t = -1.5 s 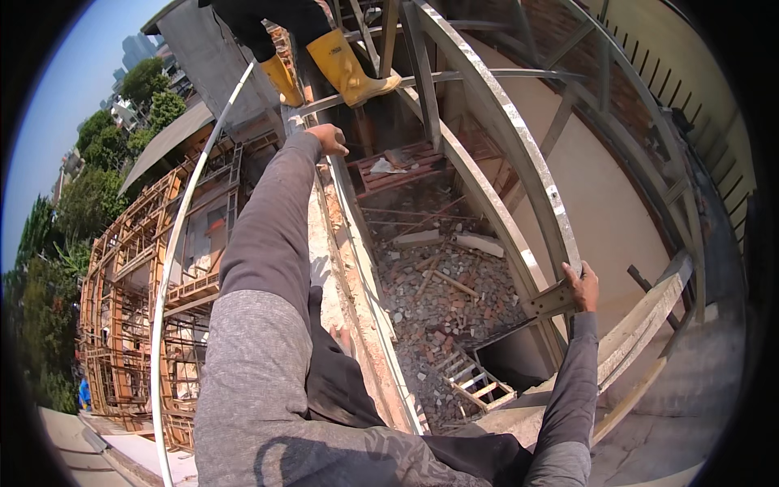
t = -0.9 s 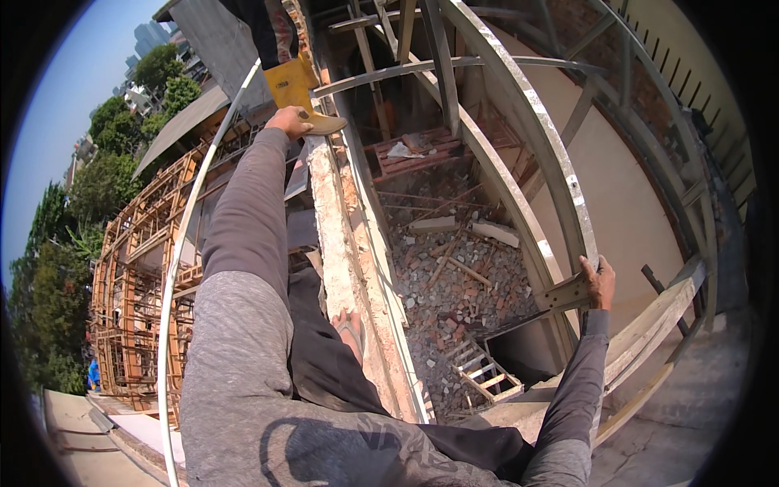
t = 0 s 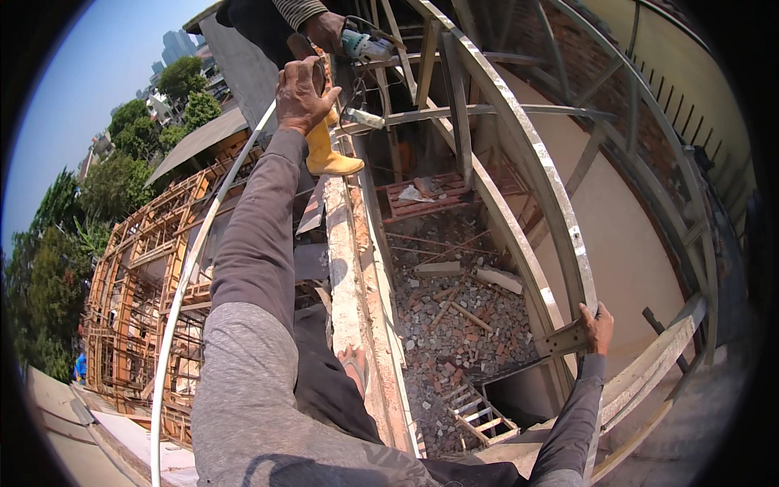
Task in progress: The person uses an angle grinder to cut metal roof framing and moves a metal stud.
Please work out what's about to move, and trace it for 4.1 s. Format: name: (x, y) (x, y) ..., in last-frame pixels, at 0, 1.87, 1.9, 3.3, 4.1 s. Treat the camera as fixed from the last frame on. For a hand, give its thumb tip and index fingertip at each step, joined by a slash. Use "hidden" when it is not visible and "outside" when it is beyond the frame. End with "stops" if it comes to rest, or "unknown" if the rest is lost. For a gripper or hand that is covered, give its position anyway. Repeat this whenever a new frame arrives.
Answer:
teal angle grinder: (364, 46) (569, 454) (568, 457) (541, 470) (562, 469)
grey metal roof truss beam: (560, 219) (589, 324) stops
left hand: (334, 86)/(318, 60) (525, 457)/(538, 437) (524, 459)/(537, 440) (489, 482)/(489, 478) (513, 468)/(526, 443)
right hand: (581, 306)/(597, 303) (543, 455)/(536, 442) (542, 456)/(536, 445) (528, 478)/(523, 455) (543, 458)/(536, 452)

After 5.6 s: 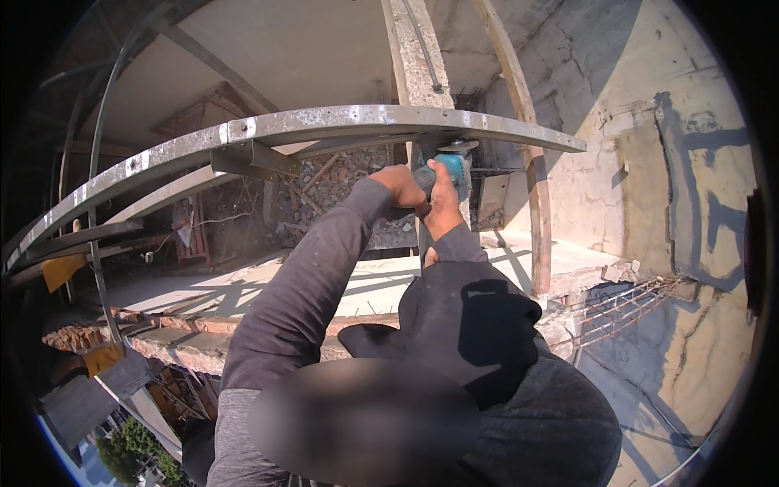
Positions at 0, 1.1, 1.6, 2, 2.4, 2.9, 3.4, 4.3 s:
teal angle grinder: (441, 172) (419, 173) (412, 173) (411, 173) (435, 176) (447, 173) (447, 169) (424, 169)
left hand: (420, 212)/(402, 198) (396, 210)/(380, 203) (389, 210)/(375, 205) (388, 210)/(369, 203) (411, 219)/(392, 202) (428, 215)/(409, 199) (429, 210)/(411, 197) (402, 205)/(385, 197)
right hand: (433, 162)/(422, 168) (410, 161)/(401, 167) (401, 160)/(394, 170) (400, 159)/(392, 169) (430, 166)/(420, 170) (442, 163)/(435, 169) (442, 161)/(435, 167) (418, 157)/(411, 165)

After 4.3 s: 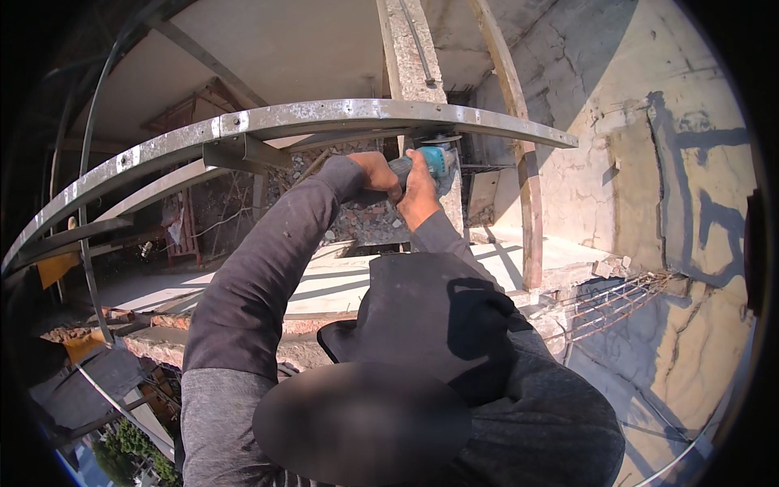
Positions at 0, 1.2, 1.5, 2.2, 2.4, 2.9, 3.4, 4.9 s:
teal angle grinder: (417, 164) (402, 180) (408, 181) (400, 166) (401, 166) (417, 173) (420, 164) (489, 201)
left hand: (395, 200)/(377, 192) (374, 228)/(357, 211) (392, 231)/(372, 210) (372, 201)/(358, 195) (373, 203)/(358, 198) (386, 214)/(372, 200) (391, 201)/(379, 193) (321, 124)/(297, 102)
right hand: (411, 152)/(403, 160) (387, 169)/(378, 177) (399, 174)/(391, 180) (389, 152)/(383, 162) (388, 152)/(383, 164) (406, 162)/(397, 169) (408, 153)/(402, 160) (492, 187)/(481, 188)

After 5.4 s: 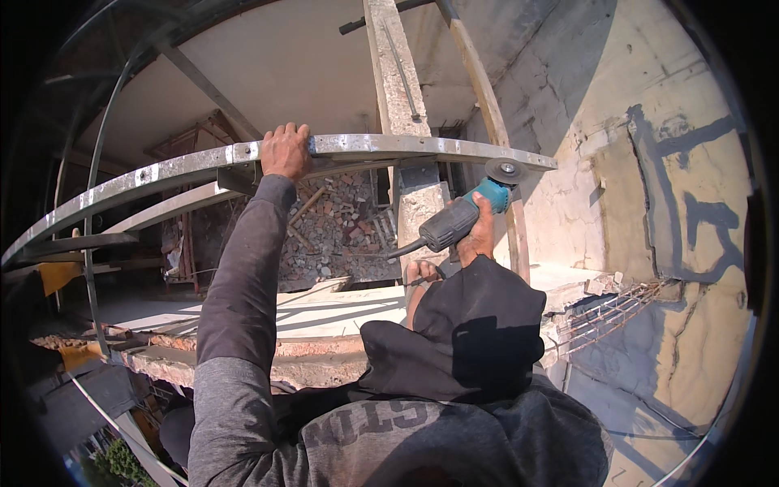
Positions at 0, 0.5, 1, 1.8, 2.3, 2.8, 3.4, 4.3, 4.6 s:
teal angle grinder: (472, 208) (500, 218) (511, 213) (517, 211) (528, 217) (519, 217) (516, 217) (521, 156) (523, 136)
grey metal roof truss beam: (242, 152) (241, 144) (239, 165) (237, 137) (241, 139) (236, 158) (238, 155) (186, 170) (192, 154)
left hand: (316, 155)/(300, 136) (318, 154)/(301, 133) (319, 166)/(299, 144) (316, 152)/(299, 128) (318, 154)/(298, 130) (319, 164)/(299, 140) (320, 163)/(301, 136) (328, 158)/(315, 140) (339, 151)/(325, 134)
right hand: (478, 190)/(468, 193) (502, 203)/(493, 205) (517, 199)/(503, 200) (524, 199)/(513, 197) (534, 203)/(518, 203) (530, 203)/(513, 203) (524, 206)/(512, 203) (524, 155)/(504, 148) (527, 132)/(506, 124)

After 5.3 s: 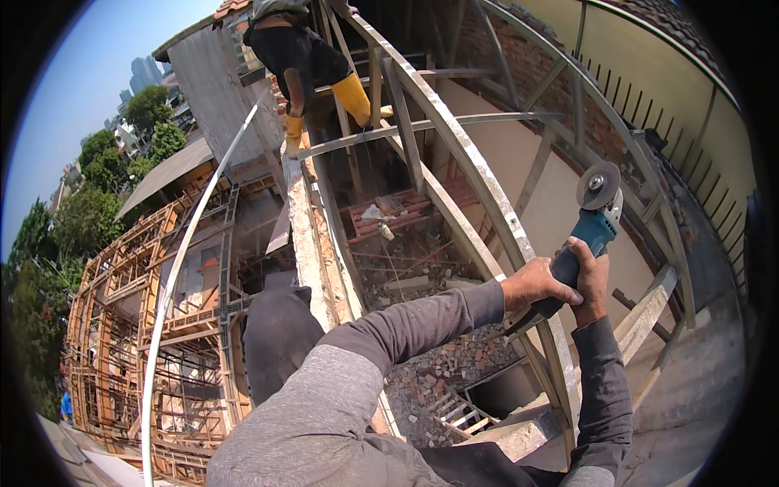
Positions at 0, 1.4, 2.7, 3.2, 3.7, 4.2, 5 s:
teal angle grinder: (584, 243) (403, 120) (408, 108) (331, 130) (319, 135) (323, 136) (334, 143)
grey metal roof truss beam: (499, 207) (499, 207) (510, 222) (511, 214) (513, 216) (513, 217) (508, 210)
left hand: (574, 303)/(569, 284) (411, 147)/(420, 152) (423, 140)/(416, 136) (349, 153)/(341, 152) (339, 156)/(331, 156) (343, 158)/(335, 158) (347, 171)/(336, 169)
right hand: (573, 239)/(578, 235) (496, 192)/(507, 179) (513, 269)/(541, 251) (522, 269)/(543, 269) (522, 270)/(543, 269) (524, 272)/(543, 269) (529, 272)/(545, 267)

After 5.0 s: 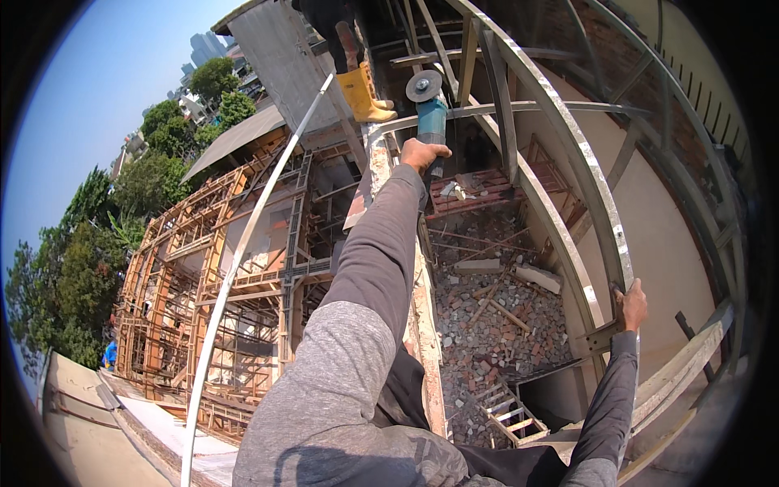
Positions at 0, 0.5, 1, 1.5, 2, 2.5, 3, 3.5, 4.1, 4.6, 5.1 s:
teal angle grinder: (431, 122) (433, 124) (433, 123) (436, 124) (438, 128) (440, 146) (461, 154) (437, 128) (433, 130) (404, 126) (401, 124)
grey metal roof truss beam: (607, 219) (614, 230) (611, 225) (611, 223) (613, 227) (598, 205) (609, 214) (615, 222) (617, 226) stops
left hand: (446, 154)/(432, 151) (452, 152)/(439, 150) (450, 154)/(438, 152) (450, 156)/(439, 155) (451, 158)/(439, 158) (469, 176)/(469, 179) (470, 176)/(468, 177) (449, 156)/(440, 153) (446, 148)/(439, 148) (417, 145)/(412, 146) (409, 146)/(401, 146)

